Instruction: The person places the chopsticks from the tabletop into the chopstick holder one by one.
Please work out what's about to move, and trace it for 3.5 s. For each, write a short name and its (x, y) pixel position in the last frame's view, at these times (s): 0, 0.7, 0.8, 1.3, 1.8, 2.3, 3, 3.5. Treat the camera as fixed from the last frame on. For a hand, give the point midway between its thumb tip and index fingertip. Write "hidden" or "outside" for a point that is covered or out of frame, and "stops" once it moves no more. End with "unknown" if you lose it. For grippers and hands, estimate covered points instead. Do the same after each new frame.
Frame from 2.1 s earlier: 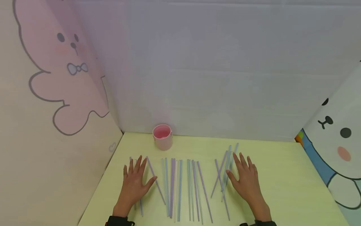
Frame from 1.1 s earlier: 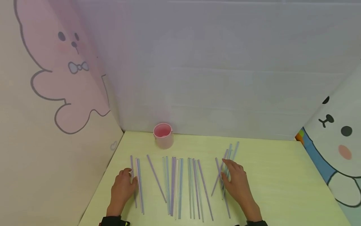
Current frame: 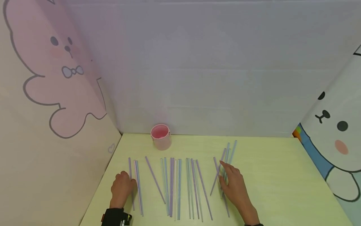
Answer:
purple chopstick: (131, 184) (129, 183) (128, 182) (130, 165) (138, 144) (146, 130) (153, 133) (154, 138)
left hand: (128, 181) (127, 178) (127, 177) (128, 161) (137, 143) (146, 132) (152, 134) (153, 136)
right hand: (219, 169) (226, 169) (226, 170) (230, 172) (232, 176) (230, 178) (230, 180) (231, 165)

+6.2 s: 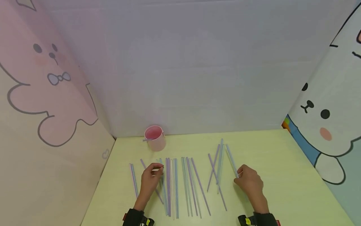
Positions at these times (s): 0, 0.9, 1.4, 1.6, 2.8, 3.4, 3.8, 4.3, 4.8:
blue chopstick: (234, 167) (204, 170) (193, 179) (192, 179) (189, 180) (184, 178) (166, 166) (145, 145) (132, 131)
left hand: (163, 168) (180, 172) (183, 170) (184, 169) (181, 167) (175, 165) (153, 155) (129, 140) (119, 130)
right hand: (238, 178) (211, 185) (200, 191) (199, 191) (196, 191) (194, 188) (209, 177) (224, 169) (222, 168)

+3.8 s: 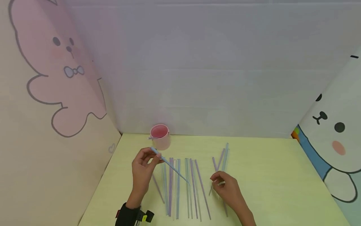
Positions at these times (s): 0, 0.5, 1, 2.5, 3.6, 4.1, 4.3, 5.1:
blue chopstick: (170, 165) (150, 143) (139, 129) (154, 137) stops
green chopstick: (224, 172) (224, 172) (224, 172) (224, 172) (236, 178) (237, 181) (236, 180) (218, 179)
left hand: (158, 153) (136, 137) (126, 126) (131, 148) (142, 164) (144, 166) (145, 166) (168, 172)
right hand: (212, 181) (227, 174) (225, 172) (226, 170) (237, 181) (237, 183) (236, 182) (220, 182)

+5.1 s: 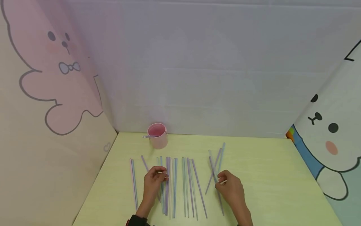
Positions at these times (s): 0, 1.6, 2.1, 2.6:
green chopstick: (216, 178) (188, 184) (186, 182) hidden
left hand: (166, 171) (180, 170) (177, 168) unknown
right hand: (218, 181) (189, 187) (193, 184) unknown

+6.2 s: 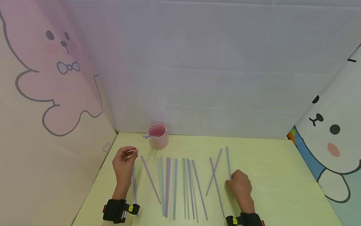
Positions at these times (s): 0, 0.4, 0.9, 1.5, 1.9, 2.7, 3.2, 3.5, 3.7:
blue chopstick: (230, 171) (230, 173) (225, 169) (214, 167) (202, 168) (188, 177) (185, 181) stops
left hand: (135, 150) (142, 154) (143, 156) (152, 160) (164, 163) (176, 166) stops
right hand: (231, 181) (231, 182) (225, 179) (216, 179) (205, 181) (194, 188) (190, 190) stops

